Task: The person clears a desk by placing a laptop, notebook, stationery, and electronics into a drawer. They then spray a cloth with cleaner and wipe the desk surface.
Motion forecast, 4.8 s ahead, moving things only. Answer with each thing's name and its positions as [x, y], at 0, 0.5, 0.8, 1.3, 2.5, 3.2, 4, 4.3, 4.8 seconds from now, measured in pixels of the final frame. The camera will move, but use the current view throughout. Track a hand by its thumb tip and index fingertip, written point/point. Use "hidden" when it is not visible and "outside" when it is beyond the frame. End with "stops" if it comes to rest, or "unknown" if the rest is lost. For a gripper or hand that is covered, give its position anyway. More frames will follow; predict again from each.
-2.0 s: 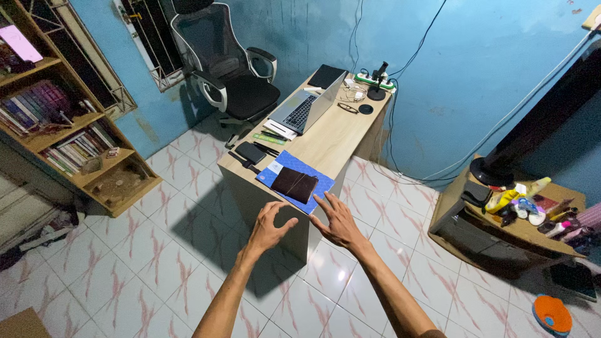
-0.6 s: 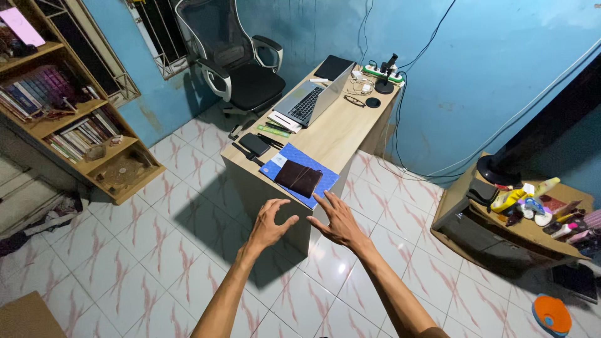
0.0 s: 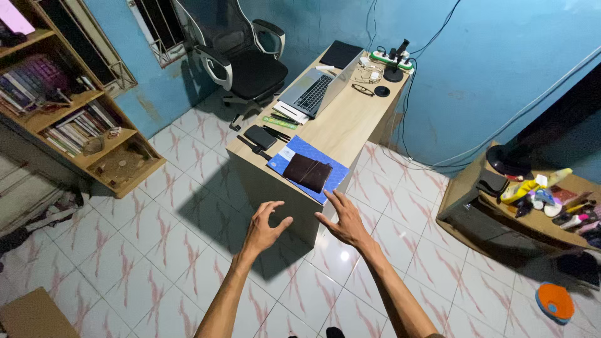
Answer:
small desk drawer: hidden hidden hidden hidden [264, 132] [246, 127] [246, 111] stops
left hand: [291, 220]/[282, 202] [257, 199]/[251, 186] [251, 162]/[247, 152] [243, 125]/[243, 118] [260, 122]/[262, 139] [228, 112]/[232, 120] [272, 126]/[286, 119] [291, 149]/[308, 138] [303, 151]/[311, 149]
right hand: [317, 216]/[326, 190] [289, 196]/[301, 176] [278, 167]/[290, 150] [254, 131]/[269, 122] [249, 110]/[259, 113] [213, 111]/[222, 112] [274, 146]/[278, 156] [293, 170]/[294, 187] [298, 174]/[297, 194]

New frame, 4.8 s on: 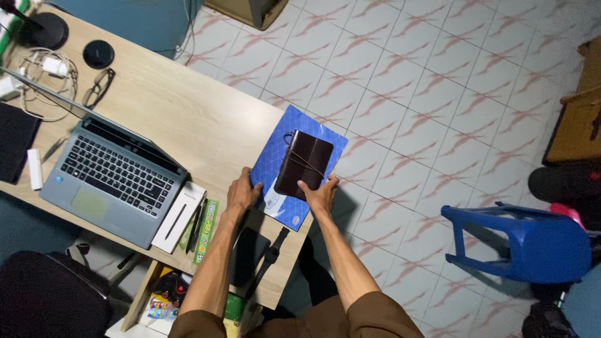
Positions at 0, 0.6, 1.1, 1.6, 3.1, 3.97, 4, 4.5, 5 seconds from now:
blue notebook: [295, 167] [270, 176] [166, 318] outside [185, 327] stops
brown leather journal: [303, 165] [288, 166] [252, 259] [237, 331] outside [229, 319] stops
left hand: [261, 183]/[251, 171] [238, 201]/[235, 185] outside outside outside/[202, 327] [232, 310]/[228, 292] [233, 308]/[227, 290] [228, 305]/[217, 288] outside/[173, 334]
right hand: [300, 183]/[331, 177] [288, 177]/[296, 162] [269, 252]/[262, 235] [260, 325]/[252, 305] outside/[220, 335] outside/[266, 331] outside/[265, 332] outside/[242, 334] outside

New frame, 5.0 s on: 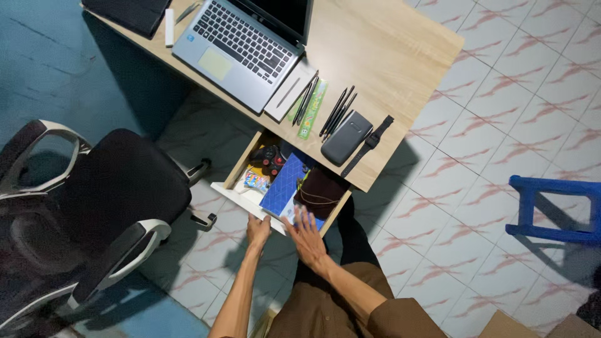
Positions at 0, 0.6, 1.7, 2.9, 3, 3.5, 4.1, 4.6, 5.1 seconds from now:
small desk drawer: [282, 186] [285, 163] hidden hidden hidden hidden hidden hidden hidden
wide desk drawer: hidden hidden hidden [168, 75] [170, 85] [161, 99] [157, 99] [151, 93] [151, 93]
left hand: [269, 216]/[257, 209] [299, 179]/[280, 168] [246, 135]/[242, 122] [196, 111]/[202, 92] [197, 117]/[203, 109] [179, 137]/[178, 142] [171, 144]/[171, 147] [191, 108]/[200, 87] outside
right hand: [298, 238]/[283, 213] [327, 190]/[323, 167] [257, 132]/[257, 133] [248, 142]/[241, 134] [244, 148]/[236, 145] [206, 162]/[206, 148] [200, 174]/[201, 163] [217, 110]/[238, 105] outside

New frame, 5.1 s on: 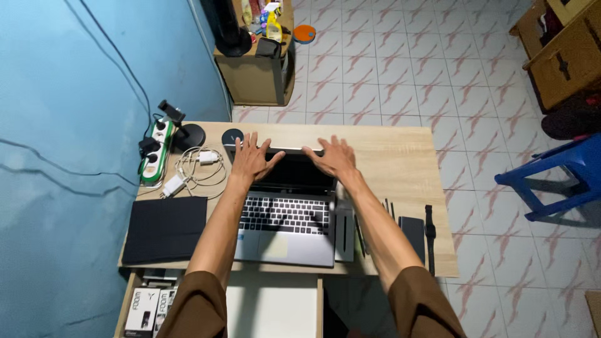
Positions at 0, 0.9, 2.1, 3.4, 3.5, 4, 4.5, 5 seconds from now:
wide desk drawer: [225, 305] [225, 305] [225, 305] [225, 305] [225, 305] [229, 309] [235, 317] [232, 320]
silver laptop: [284, 205] [292, 217] [291, 225] outside outside outside [247, 334] [269, 321]
left hand: [282, 154]/[269, 138] [288, 223]/[276, 200] [258, 202]/[240, 208] [199, 333]/[189, 332] [198, 337]/[189, 336] [195, 336]/[184, 331] [210, 314]/[202, 307] [228, 303]/[225, 295]
right hand: [304, 150]/[320, 140] [296, 227]/[309, 206] [298, 238]/[312, 212] [277, 314]/[293, 277] [278, 320]/[293, 283] outside outside outside

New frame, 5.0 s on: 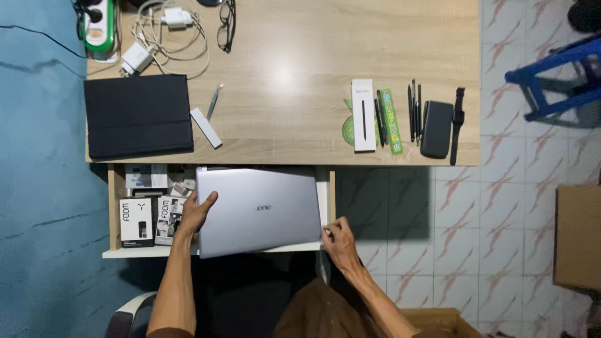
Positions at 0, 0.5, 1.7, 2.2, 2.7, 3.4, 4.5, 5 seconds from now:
silver laptop: [259, 210] [265, 203] [269, 203] [278, 200] stops
white stylus box: [363, 115] [363, 115] [363, 115] [363, 115] [362, 98] [356, 135] [328, 155] [333, 160]
black pen: [378, 123] [378, 123] [378, 123] [378, 123] [378, 123] [378, 123] [372, 103] [372, 127]
left hand: [216, 194]/[210, 187] [228, 190]/[217, 186] [269, 222]/[266, 199] [328, 157]/[324, 141] [366, 123]/[350, 98] [342, 128]/[327, 103] [321, 151]/[319, 135] [333, 155]/[338, 139]
right hand: [324, 233]/[325, 229] [299, 209]/[299, 190] [289, 209]/[287, 186] [381, 135]/[388, 127] [404, 126]/[407, 120] [354, 155]/[349, 150] [375, 127]/[376, 123] [385, 123]/[383, 118]

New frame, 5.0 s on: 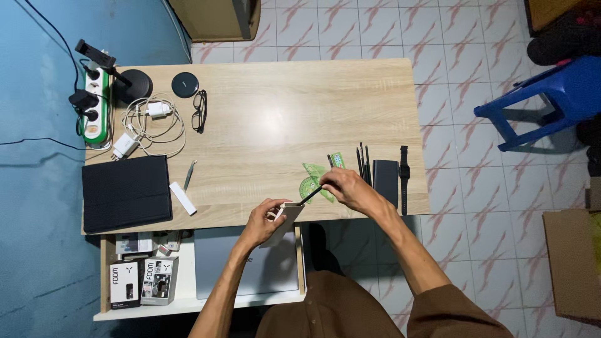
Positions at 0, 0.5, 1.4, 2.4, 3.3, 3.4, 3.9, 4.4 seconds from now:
white stylus box: [282, 223] [282, 225] [281, 222] [288, 221] [289, 215] [290, 215] [292, 218] [287, 211]
dark pen with silver tip: [332, 163] [332, 163] [314, 188] hidden hidden hidden hidden hidden
black stylus pen: [360, 164] [360, 164] [360, 164] [354, 168] [320, 191] [320, 190] hidden hidden
right hand: [323, 189]/[322, 184] [329, 184]/[324, 176] [336, 188]/[334, 183] [354, 183]/[357, 179] [335, 190]/[335, 185] [335, 189]/[335, 184] [309, 203]/[306, 195] [352, 159]/[357, 156]

